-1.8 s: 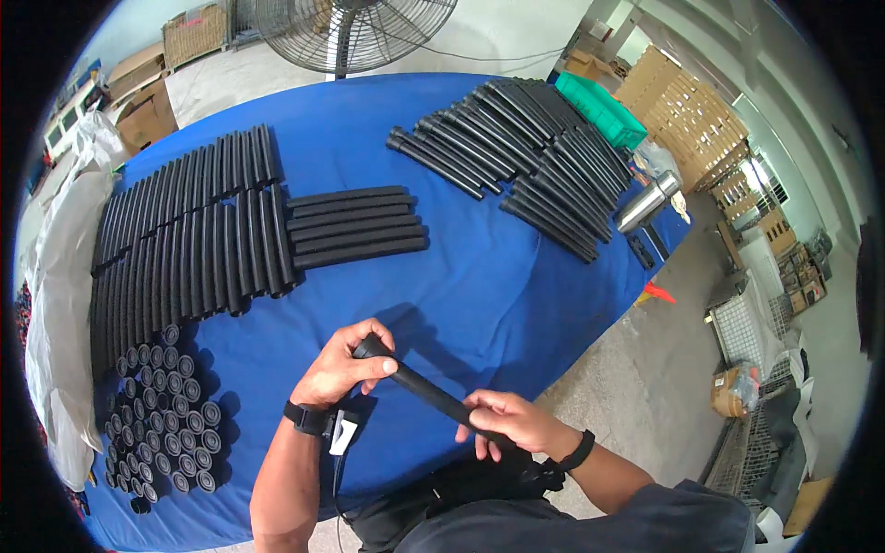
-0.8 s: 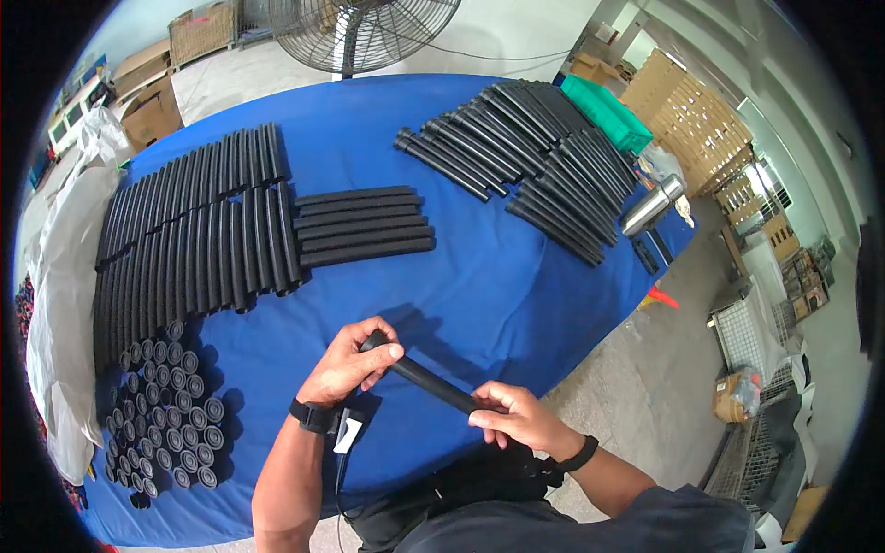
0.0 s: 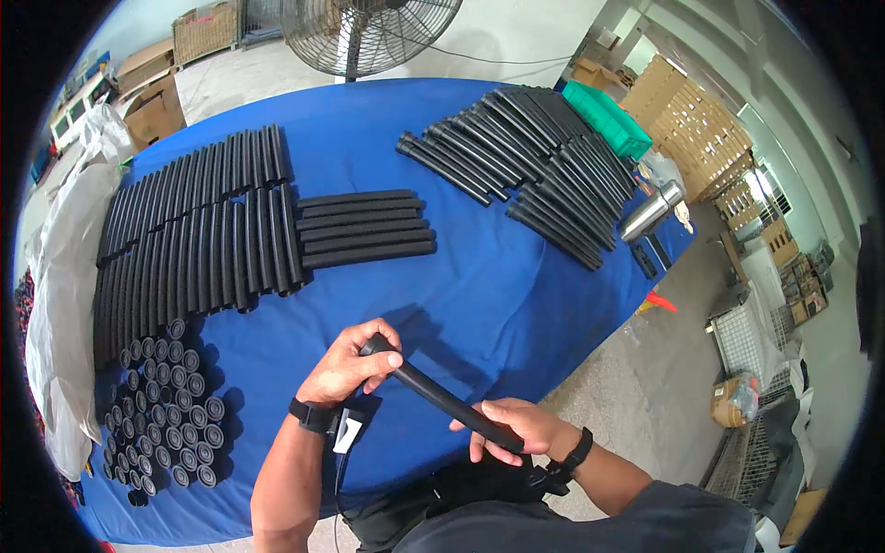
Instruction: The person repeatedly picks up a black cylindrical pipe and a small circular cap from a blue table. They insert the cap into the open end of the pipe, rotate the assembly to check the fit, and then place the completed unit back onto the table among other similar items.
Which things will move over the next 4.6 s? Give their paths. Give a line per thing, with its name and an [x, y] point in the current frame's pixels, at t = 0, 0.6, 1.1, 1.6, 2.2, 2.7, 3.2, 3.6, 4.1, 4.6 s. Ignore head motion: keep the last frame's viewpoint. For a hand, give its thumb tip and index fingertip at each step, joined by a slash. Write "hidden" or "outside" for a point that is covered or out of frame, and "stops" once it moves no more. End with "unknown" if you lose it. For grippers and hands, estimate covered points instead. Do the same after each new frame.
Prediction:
black cylindrical pipe: [448, 401] [444, 391] [448, 399] [447, 389] [448, 395] [444, 393] [442, 387] [437, 390] [430, 386] [428, 381]
small black round cap: [376, 347] [375, 344] [376, 345] [376, 340] [375, 343] [373, 344] [372, 341] [365, 340] [359, 336] [356, 334]
left hand: [403, 355]/[394, 353] [401, 350]/[394, 350] [403, 354]/[394, 350] [401, 349]/[394, 347] [402, 351]/[393, 347] [402, 355]/[394, 350] [401, 343]/[394, 343] [392, 328]/[388, 347] [384, 319]/[381, 343] [381, 317]/[379, 339]
right hand: [480, 411]/[465, 430] [478, 407]/[474, 423] [484, 413]/[467, 430] [482, 408]/[464, 418] [484, 407]/[468, 425] [478, 410]/[468, 418] [468, 421]/[472, 401] [470, 410]/[463, 417] [464, 421]/[468, 405] [459, 421]/[467, 397]

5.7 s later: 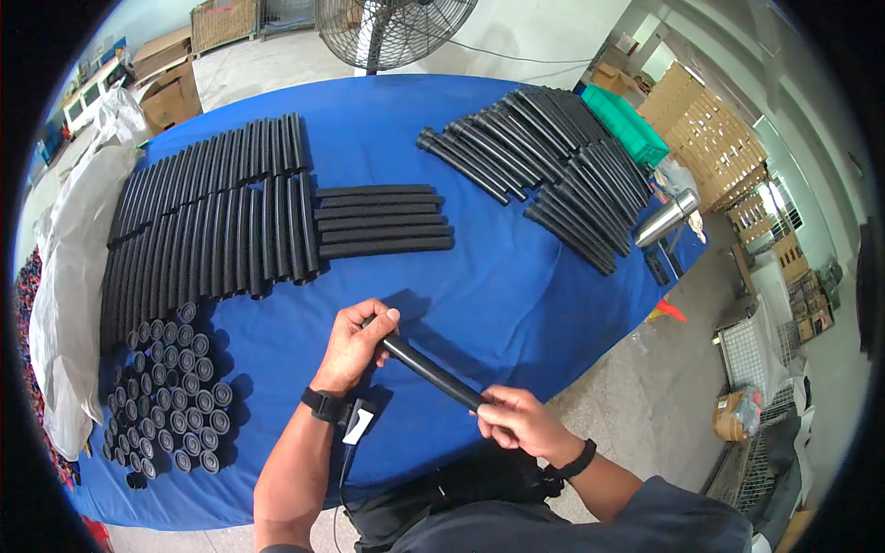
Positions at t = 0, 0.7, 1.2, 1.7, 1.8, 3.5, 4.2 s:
black cylindrical pipe: [442, 379] [442, 379] [439, 381] [442, 382] [442, 382] [452, 353] [577, 217]
small black round cap: [369, 325] [368, 326] [369, 325] [370, 325] [370, 325] [393, 325] [542, 188]
left hand: [395, 310]/[392, 330] [393, 309]/[392, 329] [393, 309]/[392, 330] [394, 310]/[393, 330] [394, 310]/[393, 331] [385, 300]/[393, 303] [382, 310]/[384, 318]
right hand: [475, 417]/[475, 409] [477, 412]/[474, 412] [466, 424]/[477, 413] [476, 412]/[473, 406] [479, 414]/[472, 411] [477, 372]/[482, 354] [589, 233]/[595, 225]

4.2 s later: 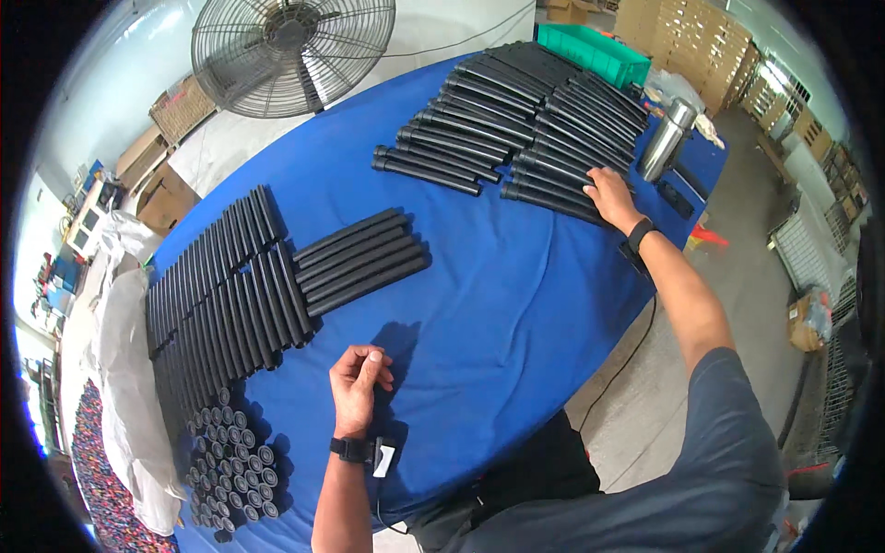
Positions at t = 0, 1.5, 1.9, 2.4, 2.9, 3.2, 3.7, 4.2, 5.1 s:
black cylindrical pipe: [568, 174] [584, 189] [584, 189] hidden hidden hidden hidden hidden hidden
black cylindrical pipe: [368, 288] [375, 284] [381, 304] [395, 334] [409, 305] [419, 290] [420, 286] [410, 284] [474, 384]
small black round cap: [224, 397] [224, 397] hidden hidden hidden hidden [198, 384] [365, 351] [410, 414]
left hand: [376, 350]/[383, 355] [390, 320]/[367, 298] [373, 336]/[369, 300] [383, 334]/[396, 321] [327, 366]/[318, 347] [225, 388]/[214, 388] [212, 378]/[197, 375] [344, 346]/[360, 333] [429, 425]/[456, 379]
right hand: [587, 186]/[591, 175] [484, 209]/[478, 225] [475, 215]/[471, 229] [431, 314]/[410, 317] [430, 327]/[415, 327] [422, 305]/[417, 313] [421, 302]/[416, 309] [429, 313]/[422, 313] [501, 390]/[504, 364]

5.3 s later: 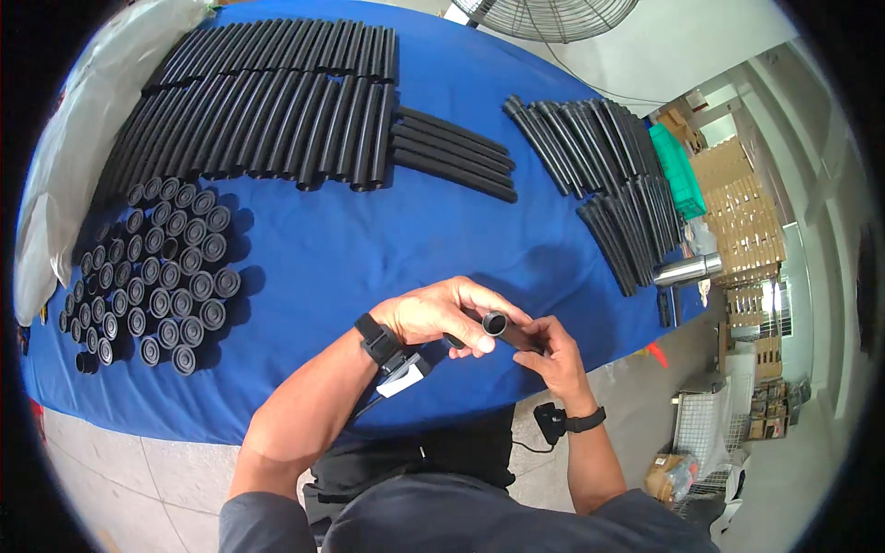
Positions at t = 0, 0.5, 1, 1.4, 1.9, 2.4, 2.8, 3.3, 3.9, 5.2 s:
black cylindrical pipe: [519, 336] [529, 319] [524, 310] [517, 321] [549, 312] [517, 333] [504, 343] [471, 338] [472, 338] [450, 329]
small black round cap: [460, 332] [462, 324] [474, 328] [472, 335] [469, 271] [469, 271] [444, 250] [449, 252] [453, 260] [415, 261]
left hand: [491, 351]/[522, 324] [495, 316]/[520, 290] [499, 327]/[532, 289] [501, 334]/[531, 305] [460, 250]/[483, 235] [452, 230]/[477, 259] [426, 212]/[454, 236] [426, 210]/[457, 245] [440, 219]/[455, 254] [381, 198]/[419, 235]
right hand: [516, 355]/[522, 330] [521, 338]/[531, 317] [552, 304]/[533, 303] [547, 308]/[528, 303] [560, 314]/[533, 302] [517, 346]/[502, 330] [512, 356]/[487, 340] [488, 354]/[455, 346] [490, 353]/[464, 343] [460, 376]/[469, 327]

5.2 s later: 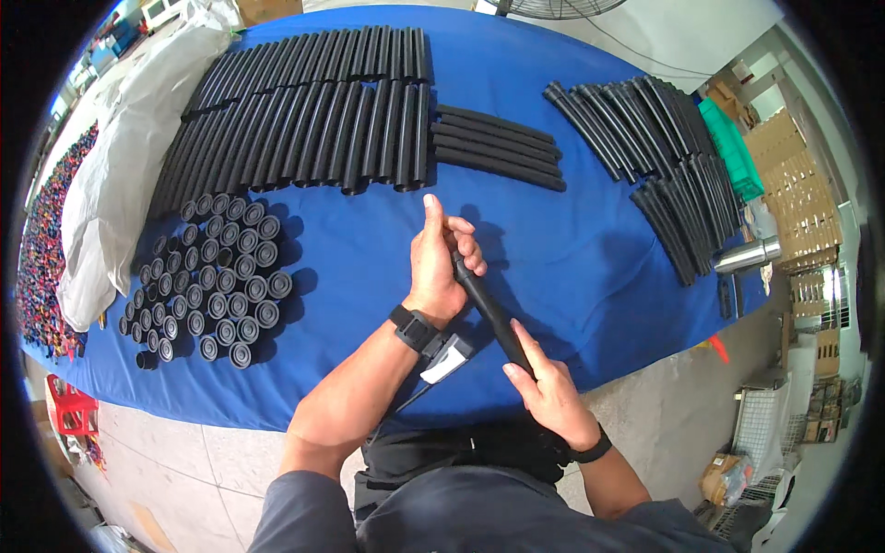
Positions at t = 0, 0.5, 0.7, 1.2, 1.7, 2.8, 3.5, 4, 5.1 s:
black cylindrical pipe: [498, 322] [489, 311] [515, 329] [509, 326] [497, 314] [486, 350] [496, 347] [508, 341] [516, 329]
small black round cap: [455, 257] [452, 253] [473, 253] [472, 257] [455, 249] [436, 282] [447, 286] [453, 284] [449, 262]
left hand: [424, 197]/[463, 230] [420, 194]/[465, 226] [447, 192]/[487, 225] [463, 196]/[482, 229] [449, 196]/[471, 223] [444, 242]/[438, 269] [455, 244]/[448, 274] [461, 245]/[458, 274] [470, 243]/[467, 267]
right hand: [508, 369]/[518, 320] [508, 366]/[518, 318] [534, 355]/[512, 336] [536, 348]/[509, 339] [520, 365]/[507, 345] [504, 384]/[498, 368] [518, 377]/[501, 371] [521, 377]/[531, 348] [540, 372]/[557, 353]

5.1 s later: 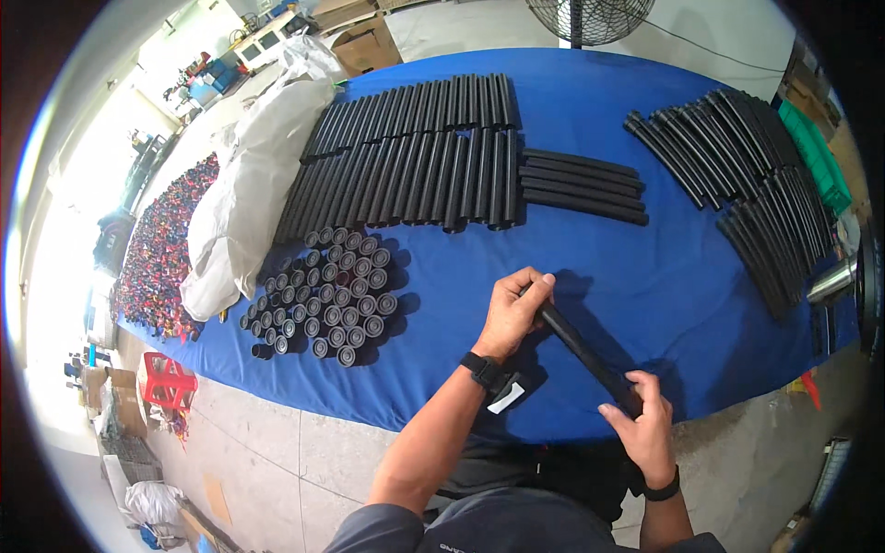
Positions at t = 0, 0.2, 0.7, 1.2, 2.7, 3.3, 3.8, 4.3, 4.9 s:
black cylindrical pipe: [589, 358] [593, 352] [593, 353] [589, 351] [604, 342] [597, 348] [602, 341] stops
small black round cap: [532, 293] [533, 291] [531, 290] [527, 287] hidden [558, 280] stops
left hand: [551, 276]/[549, 299] [551, 275]/[550, 295] [550, 274]/[549, 294] [546, 271]/[546, 293] [578, 250]/[571, 275] [569, 245]/[566, 273] stops
right hand: [609, 402]/[628, 385] [620, 401]/[635, 388] [620, 400]/[634, 382] [616, 397]/[629, 382] [619, 386]/[631, 371] [607, 397]/[607, 393] [613, 383]/[633, 367] [625, 382]/[610, 391] [621, 378]/[617, 379]

